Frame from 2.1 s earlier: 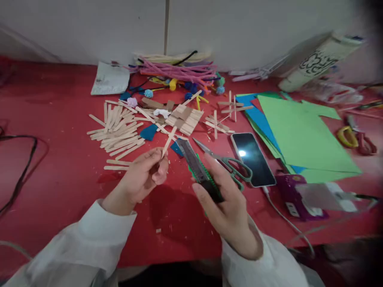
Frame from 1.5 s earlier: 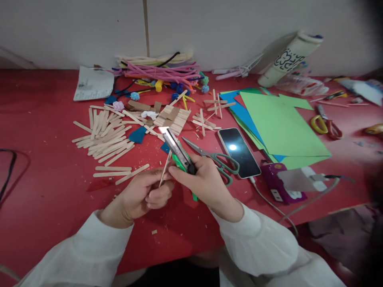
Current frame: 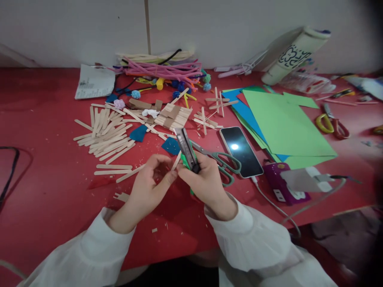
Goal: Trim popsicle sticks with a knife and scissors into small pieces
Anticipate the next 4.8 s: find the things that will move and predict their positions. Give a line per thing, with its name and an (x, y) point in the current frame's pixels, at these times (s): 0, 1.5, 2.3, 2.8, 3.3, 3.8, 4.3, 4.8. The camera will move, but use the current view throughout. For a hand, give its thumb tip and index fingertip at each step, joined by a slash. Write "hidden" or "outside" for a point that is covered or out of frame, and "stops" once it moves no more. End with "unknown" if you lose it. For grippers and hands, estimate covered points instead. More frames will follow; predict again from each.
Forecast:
green and black utility knife: (190, 158) (181, 165) (185, 158) (194, 152) (196, 148) (182, 164) stops
wooden popsicle stick: (175, 163) (160, 144) (168, 164) (173, 154) (174, 154) (154, 137) (155, 140) (155, 141)
left hand: (177, 171)/(172, 166) (150, 154)/(153, 159) (168, 168)/(171, 169) (165, 160)/(166, 163) (170, 164)/(169, 164) (147, 150)/(147, 155) (148, 152)/(149, 158) (148, 152)/(149, 157)
right hand: (179, 169)/(183, 171) (180, 171)/(182, 171) (175, 162)/(181, 165) (178, 156)/(184, 161) (181, 154)/(185, 153) (176, 169)/(172, 154) stops

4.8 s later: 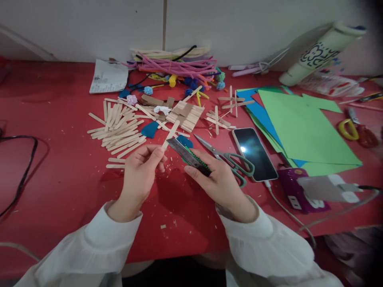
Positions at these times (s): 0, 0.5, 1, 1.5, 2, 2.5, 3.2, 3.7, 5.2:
green and black utility knife: (193, 159) (193, 160) (218, 143) (197, 164) (195, 166) (198, 165) (214, 207) (223, 228) (204, 213)
wooden popsicle stick: (169, 137) (169, 136) (192, 161) (169, 140) (170, 140) (169, 141) (169, 186) (175, 190) (180, 190)
left hand: (162, 148)/(162, 153) (162, 147)/(164, 152) (188, 167)/(185, 169) (160, 150)/(160, 152) (163, 149)/(163, 151) (161, 150)/(161, 156) (168, 182)/(167, 185) (169, 189)/(167, 191) (175, 191)/(172, 196)
right hand: (187, 167)/(183, 154) (188, 166)/(186, 152) (202, 147)/(211, 150) (197, 168)/(190, 151) (197, 167)/(190, 153) (201, 165)/(193, 150) (221, 212)/(207, 187) (233, 240)/(214, 214) (210, 237)/(191, 204)

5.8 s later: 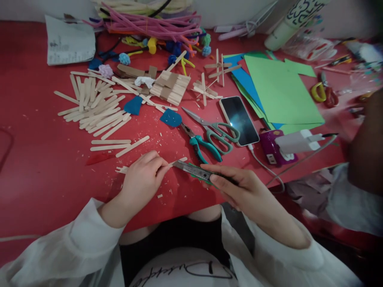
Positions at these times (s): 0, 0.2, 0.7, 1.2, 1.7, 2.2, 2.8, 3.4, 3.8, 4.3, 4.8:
green and black utility knife: (203, 175) (203, 174) (188, 174) (185, 169) (206, 178) (207, 176) (212, 180) (220, 183) (215, 188) (210, 188) (203, 185)
left hand: (168, 165)/(165, 170) (169, 164)/(165, 170) (167, 166)/(166, 169) (166, 166)/(166, 169) (168, 165)/(165, 171) (169, 170)/(164, 167) (171, 193)/(175, 186) (170, 179)/(167, 164) (176, 197)/(171, 173) (180, 194)/(173, 173) (180, 194)/(175, 174)
right hand: (210, 176)/(200, 165) (211, 176)/(200, 166) (207, 197)/(189, 174) (204, 189)/(185, 174) (209, 174)/(199, 167) (214, 186)/(202, 169) (217, 189)/(206, 171) (227, 194)/(216, 174) (223, 195)/(208, 178) (220, 195)/(203, 179) (215, 195)/(200, 177)

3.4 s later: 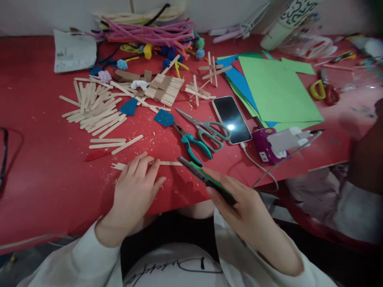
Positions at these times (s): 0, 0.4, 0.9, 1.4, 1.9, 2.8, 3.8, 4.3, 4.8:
green and black utility knife: (206, 179) (200, 183) (195, 182) (188, 179) (184, 170) (199, 178) (194, 177) stops
left hand: (161, 175)/(159, 162) (168, 193)/(164, 170) (172, 190)/(165, 170) (171, 189)/(167, 171) (171, 190)/(166, 171) (169, 189)/(166, 171) (170, 190)/(166, 171) stops
right hand: (213, 189)/(203, 170) (207, 189)/(195, 174) (203, 189)/(189, 174) (198, 188)/(186, 172) (192, 180)/(181, 171) (207, 184)/(194, 172) (203, 183)/(189, 170) stops

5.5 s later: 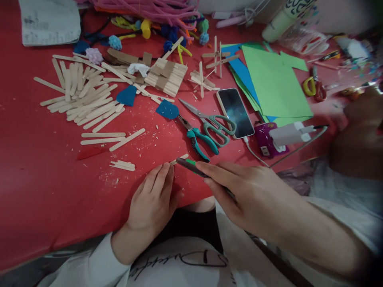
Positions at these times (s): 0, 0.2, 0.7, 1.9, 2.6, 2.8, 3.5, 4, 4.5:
green and black utility knife: (201, 171) (194, 167) (209, 165) hidden (171, 108) (175, 104) (176, 117) (176, 117) (176, 121)
wooden popsicle stick: (174, 162) (174, 161) (174, 162) (172, 107) (160, 113) (173, 105) (167, 112) stops
left hand: (175, 188)/(172, 167) (177, 188)/(173, 167) (177, 187)/(171, 168) (162, 109)/(158, 114) (140, 101)/(137, 105) (156, 101)/(151, 104) (159, 115)/(157, 114) (157, 114)/(161, 115) (158, 116)/(158, 119)
right hand: (212, 177)/(196, 164) (208, 179)/(191, 167) (217, 166)/(201, 160) unknown

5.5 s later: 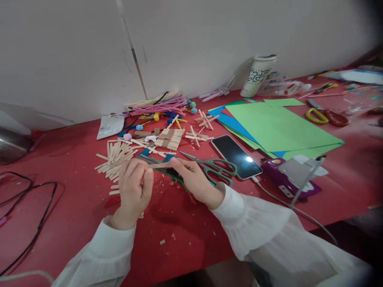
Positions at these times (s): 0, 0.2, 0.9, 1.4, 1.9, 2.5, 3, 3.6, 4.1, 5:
green and black utility knife: (168, 170) (168, 170) (166, 168) (164, 166) (165, 165) (167, 167) (168, 171) (170, 174) (169, 174) (172, 158)
wooden popsicle stick: (160, 166) (161, 166) (161, 166) (161, 165) (162, 167) (161, 163) (162, 165) (164, 167) (164, 167) (150, 162)
left hand: (149, 170)/(151, 177) (157, 168)/(155, 166) (157, 167)/(156, 167) (157, 166)/(156, 166) (156, 166)/(155, 168) (156, 168)/(156, 172) (158, 168)/(159, 165) (160, 168)/(160, 170) (161, 168)/(161, 168) (149, 167)/(143, 164)
right hand: (171, 158)/(162, 170) (171, 158)/(162, 171) (170, 163)/(161, 171) (169, 165)/(162, 173) (168, 165)/(160, 168) (171, 158)/(167, 171) (169, 161)/(165, 174) (169, 162)/(163, 172) (169, 163)/(166, 175) (171, 164)/(167, 159)

